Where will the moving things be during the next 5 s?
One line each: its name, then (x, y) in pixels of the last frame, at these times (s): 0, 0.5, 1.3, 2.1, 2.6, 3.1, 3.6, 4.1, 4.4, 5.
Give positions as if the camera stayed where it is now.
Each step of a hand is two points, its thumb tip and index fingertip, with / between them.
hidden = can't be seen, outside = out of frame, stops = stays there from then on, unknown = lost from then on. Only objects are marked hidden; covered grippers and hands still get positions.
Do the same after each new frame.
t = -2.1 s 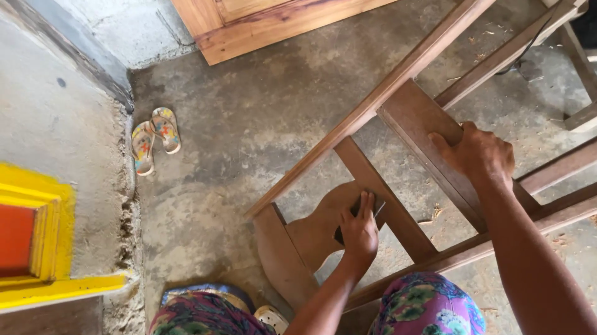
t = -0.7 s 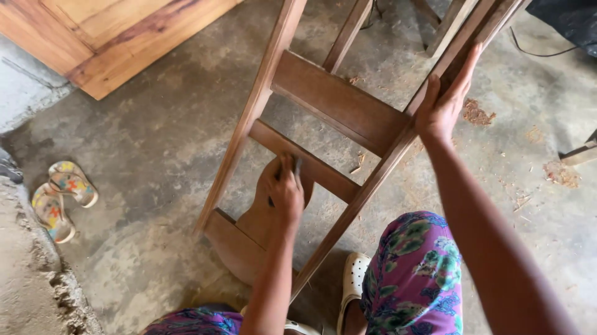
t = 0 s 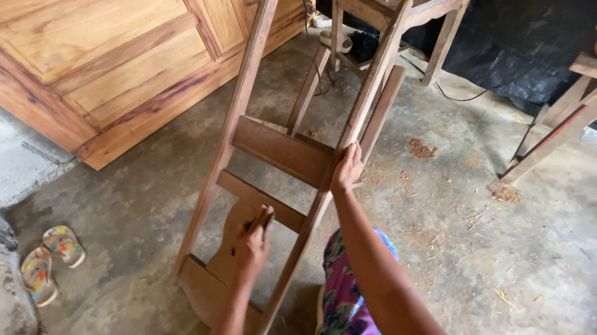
wooden chair with curved back splat: (283, 152) (266, 152) (268, 151) (272, 162) (271, 167) (266, 171) (269, 165) stops
dark folded sandpaper: (254, 231) (200, 223) (231, 256) (291, 221) (354, 109) (293, 232) (385, 61) (327, 167) (391, 54) (336, 144)
left hand: (269, 224)/(267, 207) (231, 221)/(227, 197) (260, 249)/(253, 226) (306, 228)/(305, 203) (383, 109)/(375, 76) (322, 222)/(311, 195) (418, 64)/(408, 23) (358, 166)/(347, 135) (424, 51)/(414, 8) (372, 138)/(363, 106)
right hand: (353, 143)/(348, 138) (340, 146)/(332, 149) (340, 133)/(337, 140) (352, 158)/(331, 158) (346, 164)/(331, 157) (343, 164)/(327, 165) (342, 169)/(329, 163) (373, 166)/(332, 161) (373, 168)/(330, 163) (378, 168)/(332, 162)

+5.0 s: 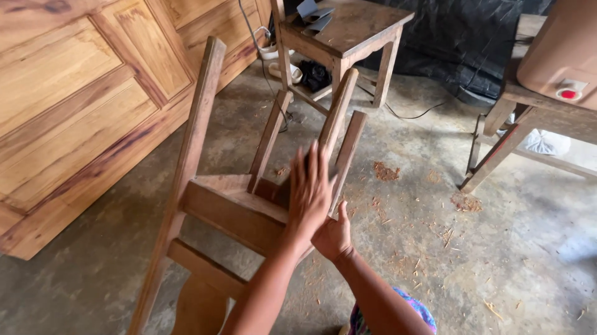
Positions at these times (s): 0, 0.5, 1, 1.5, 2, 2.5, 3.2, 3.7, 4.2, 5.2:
dark folded sandpaper: (300, 188) (295, 206) (317, 125) (286, 257) (335, 93) (290, 235) (292, 236) (299, 249) (284, 268) (314, 160)
left hand: (335, 175)/(320, 147) (325, 194)/(316, 165) (357, 116)/(342, 82) (303, 249)/(300, 222) (354, 88)/(349, 52) (309, 228)/(301, 202) (309, 239)/(296, 212) (321, 262)/(285, 218) (294, 281)/(272, 247) (325, 174)/(303, 146)
right hand: (346, 202)/(300, 203) (348, 203)/(305, 210) (349, 200)/(304, 204) (351, 205)/(306, 205) (351, 202)/(306, 202) (351, 203)/(306, 204) (347, 201)/(306, 204) (347, 197)/(306, 203) (343, 191)/(301, 193) (336, 192)/(303, 193)

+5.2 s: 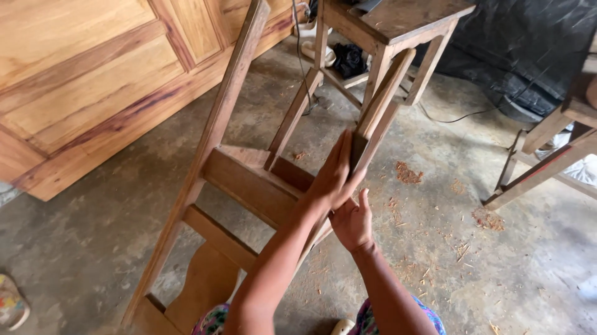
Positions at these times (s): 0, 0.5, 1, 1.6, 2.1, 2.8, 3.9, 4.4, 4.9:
wooden chair with curved back splat: (253, 188) (261, 193) (260, 196) (259, 198) (257, 204) (264, 192) (265, 197) (265, 198) (258, 192)
dark folded sandpaper: (353, 154) (328, 217) (347, 176) (364, 134) (341, 163) (372, 99) (315, 222) (361, 135) (366, 125)
left hand: (363, 170)/(343, 137) (341, 225)/(325, 191) (358, 184)/(342, 152) (371, 150)/(356, 119) (351, 185)/(345, 150) (392, 117)/(388, 79) (336, 217)/(330, 188) (377, 138)/(372, 102) (377, 137)/(359, 107)
right hand: (367, 189)/(331, 185) (372, 194)/(333, 185) (369, 194)/(332, 188) (369, 196)/(331, 189) (374, 199)/(340, 184) (378, 194)/(330, 185) (377, 196)/(335, 188) (379, 197)/(333, 188) (372, 194)/(334, 189)

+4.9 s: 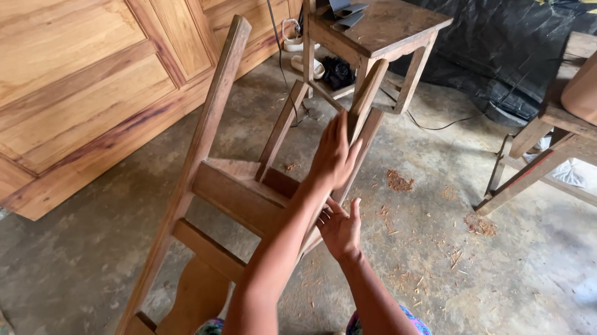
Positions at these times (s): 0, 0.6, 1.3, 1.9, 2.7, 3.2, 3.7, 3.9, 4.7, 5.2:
wooden chair with curved back splat: (243, 199) (244, 199) (248, 193) (250, 217) (258, 207) (250, 208) (251, 206) stops
dark folded sandpaper: (347, 130) (345, 128) (350, 109) (294, 203) (378, 233) (310, 246) (379, 96) (377, 82) (350, 155) (366, 135)
left hand: (358, 142)/(340, 113) (353, 145)/(337, 118) (350, 121)/(356, 108) (289, 193)/(307, 187) (286, 193)/(284, 191) (295, 200)/(289, 204) (293, 198)/(287, 207) (293, 199)/(287, 207) (295, 198)/(290, 203) (295, 197)/(291, 202)
right hand: (358, 198)/(321, 194) (354, 199)/(322, 192) (349, 202)/(327, 188) (383, 204)/(362, 199) (396, 229)/(382, 227) (296, 261)/(321, 234) (367, 112)/(384, 92) (365, 98)/(389, 79) (342, 167)/(363, 144) (368, 135)/(371, 124)

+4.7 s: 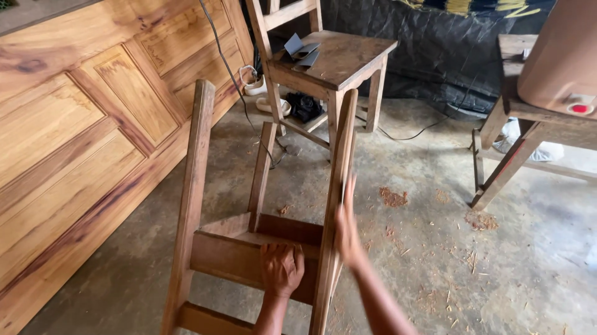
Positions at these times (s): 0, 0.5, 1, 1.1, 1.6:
dark folded sandpaper: (345, 191) (354, 165) (333, 226) (332, 214) (340, 185)
right hand: (341, 206)/(354, 176) (356, 165)/(355, 153) (329, 229)/(344, 196) (330, 223)/(345, 192) (337, 189)/(348, 158)

